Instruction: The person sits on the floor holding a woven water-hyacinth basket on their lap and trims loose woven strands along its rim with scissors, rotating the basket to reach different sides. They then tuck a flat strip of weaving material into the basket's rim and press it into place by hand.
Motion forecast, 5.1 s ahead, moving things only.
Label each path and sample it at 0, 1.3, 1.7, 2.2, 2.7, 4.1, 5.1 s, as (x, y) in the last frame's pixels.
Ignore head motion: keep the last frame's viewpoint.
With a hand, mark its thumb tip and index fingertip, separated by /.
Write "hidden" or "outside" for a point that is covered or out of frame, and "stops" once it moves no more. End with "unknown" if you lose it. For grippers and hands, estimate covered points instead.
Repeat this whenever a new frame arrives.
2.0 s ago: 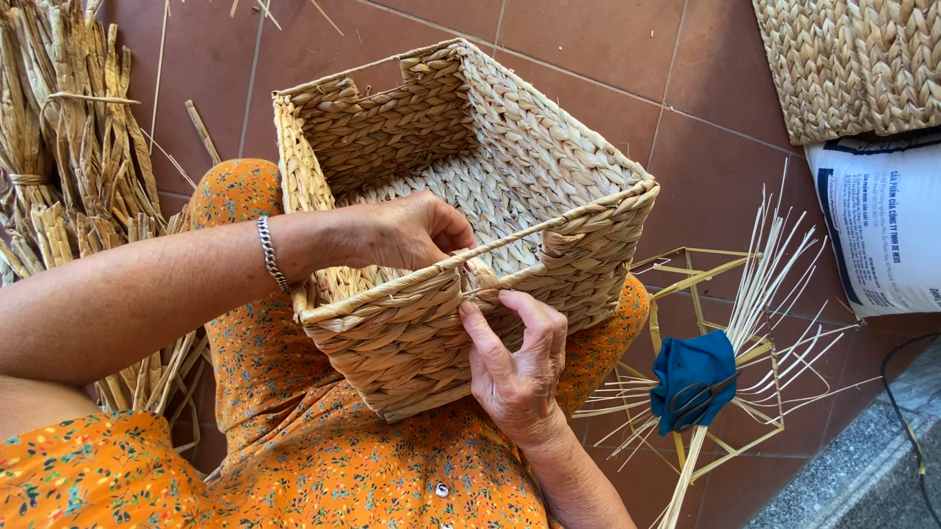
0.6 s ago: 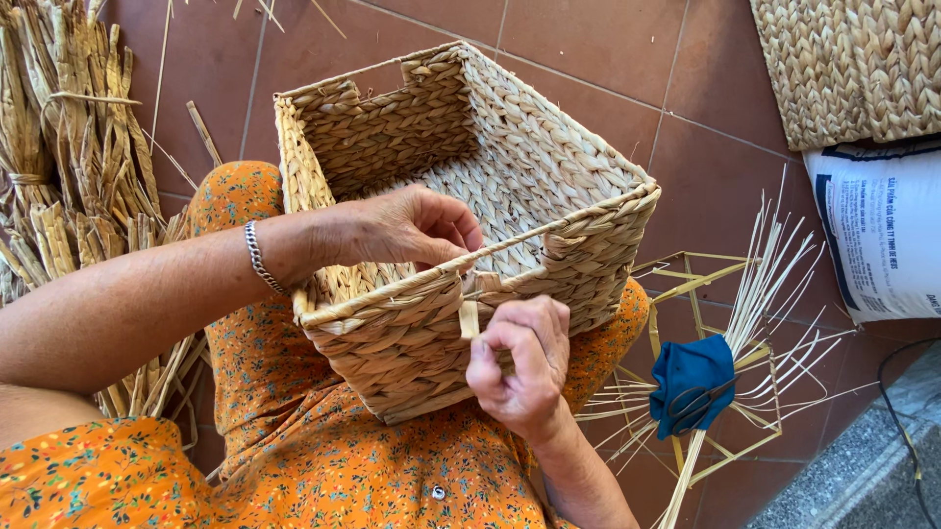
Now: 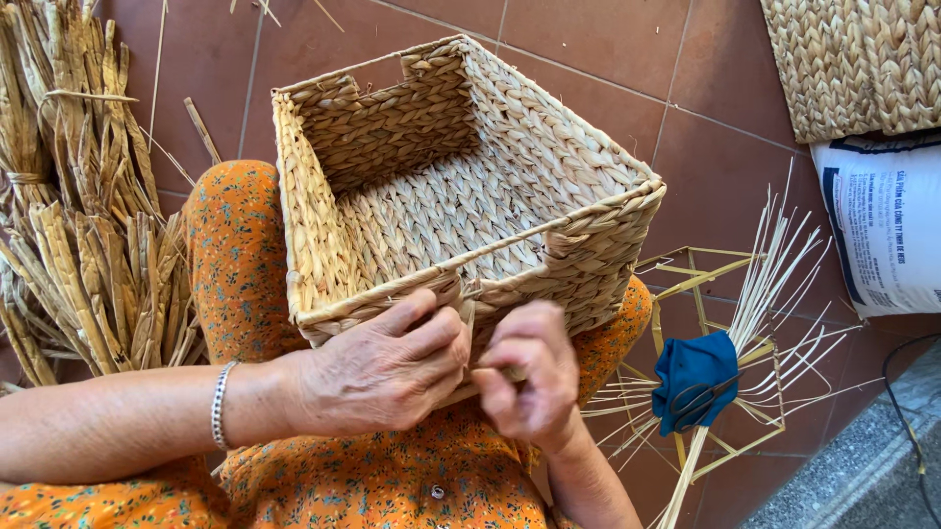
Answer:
left hand: (424, 400)/(459, 354) (468, 252)/(482, 253) (450, 276)/(472, 267) (451, 289)/(466, 279) (465, 288)/(475, 290) (468, 281)/(491, 271) (457, 309)/(461, 300)
right hand: (477, 358)/(490, 355) (451, 314)/(468, 280) (461, 334)/(484, 306) (452, 334)/(464, 314) (456, 335)/(461, 317) (469, 322)/(479, 327) (443, 350)/(451, 350)

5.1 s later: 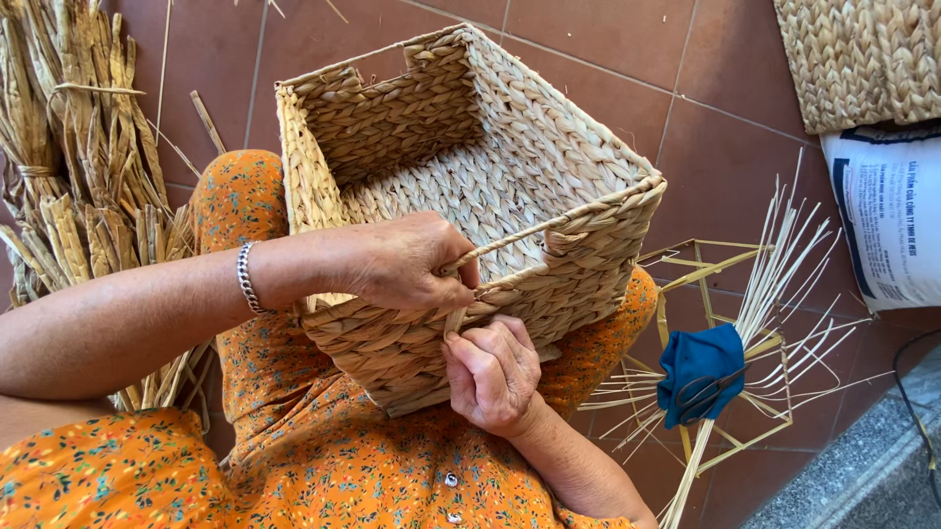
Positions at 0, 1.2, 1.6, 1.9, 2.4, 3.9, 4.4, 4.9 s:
woven water-hyacinth basket: (465, 219) (461, 222) (467, 227) (464, 223) (462, 229) (416, 134) (303, 183) (220, 224)
flat dried weaving strip: hidden hidden hidden hidden hidden (684, 213) (580, 161) (571, 169)
left hand: (461, 298)/(466, 290) (478, 278)/(492, 283) (489, 211)/(516, 251) (461, 304)/(505, 283) (460, 276)/(473, 250) outside (199, 14)/(191, 13) (266, 91)/(245, 10)
right hand: (448, 339)/(456, 338) (485, 310)/(491, 284) (511, 299)/(615, 241) (501, 281)/(629, 208) (573, 288)/(639, 237) (637, 219)/(624, 214) (512, 213)/(517, 191) (418, 290)/(437, 244)

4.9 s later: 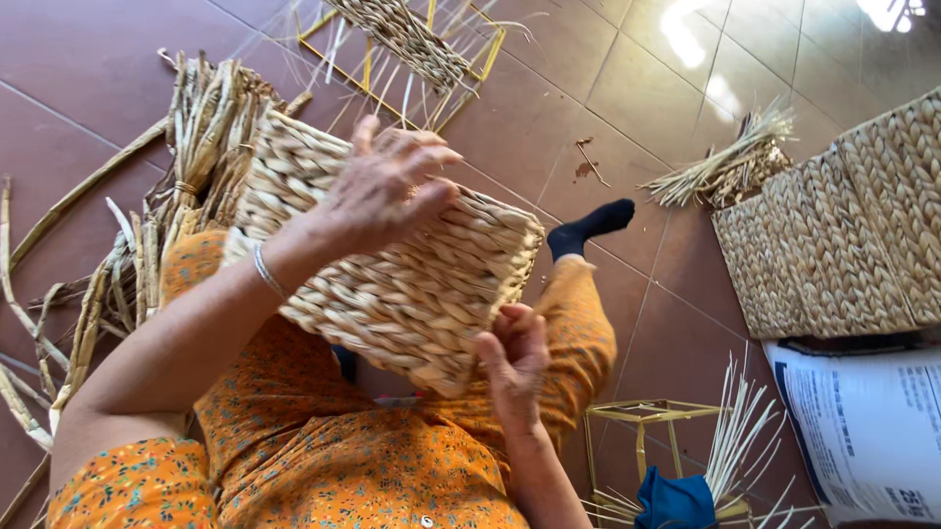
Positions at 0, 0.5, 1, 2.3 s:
woven water-hyacinth basket: (379, 253) (411, 194) (387, 207) (492, 249)
flat dried weaving strip: (579, 309) (569, 322) (587, 327) (539, 352)
left hand: (451, 190)/(452, 156) (362, 125)/(349, 84) (318, 134)/(306, 102) (422, 264)/(419, 210)
right hand: (480, 336)/(500, 310) (545, 308)/(529, 297) (555, 305)/(539, 286) (496, 342)/(465, 336)

